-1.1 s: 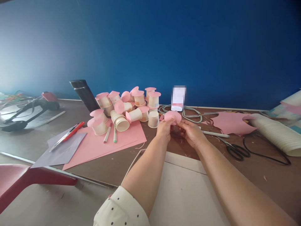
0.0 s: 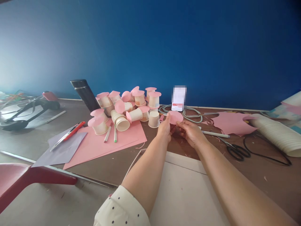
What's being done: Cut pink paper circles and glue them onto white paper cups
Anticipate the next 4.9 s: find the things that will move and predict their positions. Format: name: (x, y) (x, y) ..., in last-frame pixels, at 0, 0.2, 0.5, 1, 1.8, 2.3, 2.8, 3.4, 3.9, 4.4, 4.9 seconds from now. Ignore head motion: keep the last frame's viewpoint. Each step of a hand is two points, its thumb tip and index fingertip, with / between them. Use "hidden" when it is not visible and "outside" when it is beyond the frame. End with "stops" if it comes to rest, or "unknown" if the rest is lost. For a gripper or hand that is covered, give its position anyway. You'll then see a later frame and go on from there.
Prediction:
left hand: (169, 113)/(173, 117) (171, 113)/(173, 117) (175, 117)/(173, 116) (175, 117)/(175, 118) (176, 118)/(175, 118) (176, 118)/(175, 118) (177, 118)/(176, 118) (177, 118)/(175, 118) (177, 117)/(177, 118) (177, 118)/(176, 120) (170, 111)/(177, 116)

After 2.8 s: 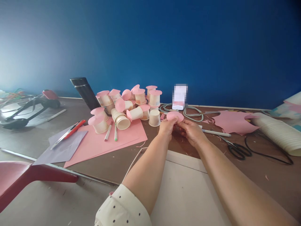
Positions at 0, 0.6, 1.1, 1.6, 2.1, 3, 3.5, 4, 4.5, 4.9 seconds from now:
pink paper circle: (175, 117) (175, 116) (175, 117) (175, 116) (178, 115) (181, 112) (183, 114) stops
left hand: (178, 116)/(177, 117) (178, 116)/(176, 117) (178, 116)/(177, 117) (178, 116)/(177, 118) (171, 110)/(178, 115) (182, 115)/(178, 120) unknown
right hand: (175, 120)/(177, 124) (176, 120)/(178, 124) (176, 120)/(177, 124) (176, 120)/(177, 124) (179, 118)/(181, 123) (182, 115)/(183, 116) (183, 115)/(186, 118) (182, 115)/(183, 118) (182, 115)/(184, 117) (185, 113)/(185, 116)

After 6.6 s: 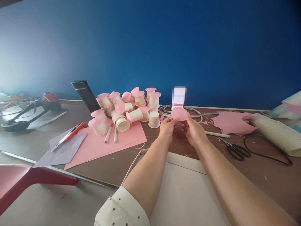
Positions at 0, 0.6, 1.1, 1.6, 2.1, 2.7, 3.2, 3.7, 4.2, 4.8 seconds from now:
pink paper circle: (180, 114) (178, 115) (177, 115) (173, 117) (177, 117) (177, 116) (176, 116) (174, 117) (172, 125) (164, 122)
left hand: (179, 117)/(176, 120) (181, 115)/(177, 119) (178, 116)/(176, 118) (176, 115)/(174, 117) (180, 118)/(179, 120) (179, 116)/(177, 119) (178, 116)/(175, 118) (175, 118)/(173, 116) (175, 125)/(165, 117) (161, 116)/(142, 109)
right hand: (183, 114)/(182, 117) (178, 118)/(178, 122) (176, 119)/(176, 122) (174, 120)/(175, 123) (181, 116)/(181, 118) (179, 117)/(180, 118) (176, 120)/(177, 121) (176, 121)/(177, 123) unknown

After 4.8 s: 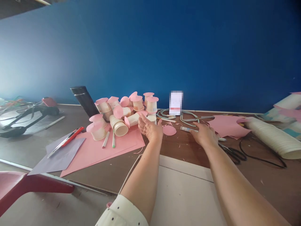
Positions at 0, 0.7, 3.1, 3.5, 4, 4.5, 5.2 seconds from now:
plain white paper cup: (151, 119) (152, 120) (179, 130) (176, 126) (181, 129) (182, 131) (179, 132)
white marker with pale blue cap: (222, 139) (222, 139) (200, 126) (193, 125) (196, 123) (205, 117) (213, 118)
left hand: (158, 120)/(140, 114) (156, 124)/(142, 116) (185, 133)/(177, 126) (179, 131)/(172, 122) (184, 133)/(176, 123) (186, 135)/(176, 124) (169, 118)/(170, 120)
right hand: (190, 128)/(193, 122) (190, 130)/(189, 127) (201, 128)/(200, 125) (190, 119)/(191, 114) (195, 117)/(193, 115) (198, 120)/(198, 111) (212, 111)/(205, 119)

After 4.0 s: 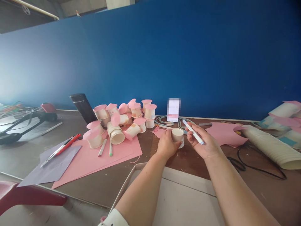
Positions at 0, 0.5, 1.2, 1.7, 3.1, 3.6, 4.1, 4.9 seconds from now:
white marker with pale blue cap: (193, 132) (201, 126) (210, 127) (197, 145) (189, 151) stops
white glue stick with blue label: (185, 132) (185, 132) (185, 132) (185, 132) (191, 124) (178, 130) (176, 128) (179, 130)
left hand: (181, 142)/(174, 131) (184, 143)/(174, 132) (166, 126)/(167, 128) (167, 131)/(169, 131) (169, 131)/(171, 130) (169, 124)/(172, 126) (168, 124)/(171, 128) (170, 123)/(172, 130)
right hand: (192, 126)/(190, 123) (195, 128)/(195, 120) (208, 120)/(202, 127) (196, 133)/(201, 131) (191, 126)/(193, 120) (179, 131)/(180, 124) (182, 127)/(181, 124) (180, 126)/(180, 125)

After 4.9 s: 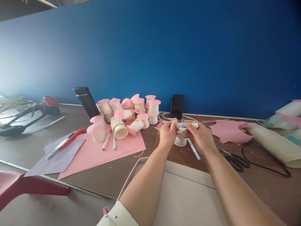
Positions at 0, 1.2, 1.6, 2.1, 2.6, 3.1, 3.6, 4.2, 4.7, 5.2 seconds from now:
white glue stick with blue label: (187, 125) (177, 122) (175, 120) (193, 125) (198, 124) (198, 124) (202, 124) (204, 125) (199, 127) (200, 127)
left hand: (176, 119)/(177, 126) (167, 121)/(170, 125) (165, 121)/(167, 125) (177, 122)/(177, 124) (186, 127)/(184, 124) (175, 120)/(177, 129) (171, 125)/(171, 127) (174, 127)/(175, 124) (188, 139)/(181, 126) (187, 138)/(180, 127)
right hand: (186, 122)/(185, 121) (184, 111)/(179, 111) (198, 107)/(200, 106) (188, 121)/(184, 127) (196, 120)/(190, 127) (195, 121)/(189, 125) (200, 119)/(193, 126) (201, 120)/(195, 129) (193, 122)/(192, 129) (193, 123)/(192, 130)

